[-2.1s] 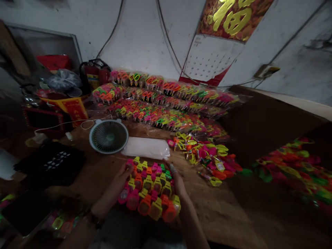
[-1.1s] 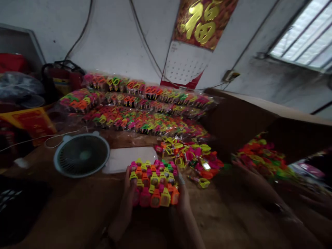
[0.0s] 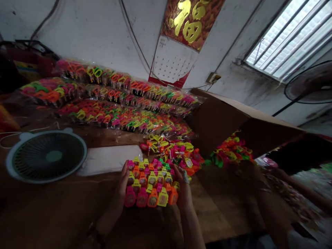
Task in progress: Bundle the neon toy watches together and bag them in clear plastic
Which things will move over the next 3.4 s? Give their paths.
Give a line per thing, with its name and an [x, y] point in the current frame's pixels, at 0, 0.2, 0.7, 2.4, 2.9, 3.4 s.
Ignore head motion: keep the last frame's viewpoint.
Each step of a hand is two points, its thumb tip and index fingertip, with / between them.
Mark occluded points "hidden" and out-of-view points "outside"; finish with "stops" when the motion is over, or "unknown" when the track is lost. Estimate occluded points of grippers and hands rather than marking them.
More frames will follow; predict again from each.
bundle of neon toy watches: [151, 183] [153, 185] [153, 184] [127, 204] hidden hidden
right hand: [181, 171]/[173, 164] [182, 171]/[172, 165] [206, 169]/[188, 161] unknown

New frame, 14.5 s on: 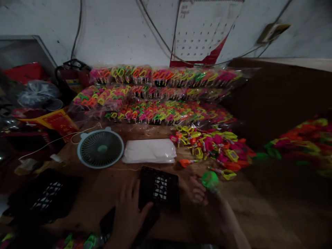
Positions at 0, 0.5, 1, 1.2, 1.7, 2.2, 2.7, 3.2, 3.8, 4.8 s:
black perforated holder tray: [160, 188] [160, 188] [160, 188] [169, 197] [171, 195] [169, 200] [170, 200] [170, 197] [169, 194] [169, 193]
black smartphone: [130, 221] outside outside stops
green toy watch: [210, 181] [181, 205] [169, 174] [155, 173] [147, 176] stops
orange toy watch: [185, 163] [185, 163] [185, 163] [185, 163] [185, 163] [192, 166] [159, 193] [151, 192] [152, 174] [152, 174]
orange toy watch: hidden hidden hidden hidden hidden hidden hidden hidden [186, 134] [147, 208]
left hand: [147, 205]/[141, 183] [64, 210]/[47, 186] [133, 217]/[136, 199] [153, 221]/[163, 208] [148, 219]/[161, 207] [147, 183]/[145, 176] [147, 182]/[147, 180] [143, 184]/[144, 181] [137, 180]/[138, 171] [157, 203]/[156, 180]
right hand: [203, 183]/[195, 177] [184, 203]/[179, 192] [160, 183]/[159, 182] [148, 181]/[149, 179] [155, 179]/[151, 171] [181, 174]/[180, 169] [149, 197]/[148, 194] [150, 198]/[146, 192] [181, 146]/[181, 147] [159, 198]/[154, 191]

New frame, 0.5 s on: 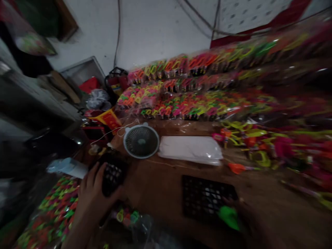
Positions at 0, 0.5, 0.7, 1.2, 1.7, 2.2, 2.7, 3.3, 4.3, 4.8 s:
black perforated holder tray: [209, 201] [209, 201] [216, 203] [216, 201] [213, 206] [213, 206] [212, 203] [212, 199] [213, 198] [207, 190]
black smartphone: [106, 211] [98, 206] stops
green toy watch: [229, 216] [212, 177] [193, 173] [184, 174] [185, 174] stops
orange toy watch: [236, 167] [236, 167] [236, 167] [236, 167] [249, 174] [200, 195] [191, 192] [192, 173] stops
orange toy watch: hidden hidden hidden hidden hidden hidden hidden [235, 132] [186, 206] [180, 186]
left hand: [118, 186]/[108, 166] [171, 210]/[173, 194] [191, 220]/[203, 212] [186, 216]/[201, 210] [183, 181]/[181, 173] [183, 180]/[183, 178] [178, 181]/[179, 179] [174, 176]/[174, 167] [197, 205]/[195, 180] [170, 177]/[170, 165]
right hand: [232, 215]/[225, 201] [199, 185]/[199, 183] [185, 179]/[186, 178] [193, 179]/[188, 170] [229, 180]/[226, 174] [186, 195]/[185, 192] [188, 197]/[183, 190] [227, 147]/[228, 148] [199, 199]/[192, 191] [239, 143]/[240, 135]

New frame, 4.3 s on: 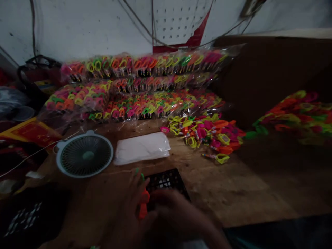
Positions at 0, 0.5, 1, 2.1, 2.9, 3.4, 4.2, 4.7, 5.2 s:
black perforated holder tray: [165, 188] [161, 182] [162, 181] [161, 182] [169, 176] [164, 181] [163, 185] stops
green toy watch: [139, 174] [139, 174] [139, 174] [139, 174] [142, 160] [139, 159] stops
orange toy watch: [143, 210] [139, 188] stops
yellow toy watch: hidden [188, 121] [162, 148] [146, 157] stops
yellow toy watch: hidden hidden [176, 139] [176, 139] [176, 139] [176, 139] [179, 139] [155, 169] [148, 171]
left hand: [152, 203]/[149, 179] [126, 185]/[126, 171] [138, 195]/[137, 192] [135, 195]/[138, 189] [145, 157]/[144, 148] [142, 174]/[142, 175] [131, 166]/[133, 159] [139, 183]/[140, 169] [140, 182]/[141, 169]
right hand: [155, 195]/[149, 189] [180, 132]/[181, 126] [158, 154]/[158, 149] [146, 164]/[143, 162] [147, 165]/[143, 163] [148, 164]/[146, 164] [172, 143]/[172, 142] [147, 175]/[150, 165] [146, 178]/[140, 169]

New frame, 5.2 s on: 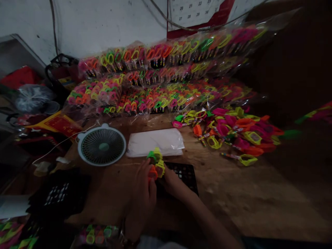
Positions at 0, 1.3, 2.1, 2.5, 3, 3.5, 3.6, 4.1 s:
black perforated holder tray: [176, 180] [174, 173] stops
orange toy watch: [197, 129] [197, 129] outside [169, 176] [160, 176] stops
orange toy watch: hidden hidden hidden hidden hidden [222, 131] [213, 132] [174, 176]
left hand: [151, 178]/[152, 165] [151, 188]/[148, 173] outside/[143, 237] [152, 172]/[154, 161] [158, 175]/[153, 161] [153, 167]/[149, 153] [144, 164]/[144, 152] [160, 167]/[160, 155]
right hand: [158, 175]/[152, 165] [188, 195]/[182, 176] [171, 243]/[165, 236] [158, 183]/[157, 181] [157, 186]/[150, 186] [210, 138]/[213, 135] [211, 139]/[215, 135] [164, 184]/[166, 172]

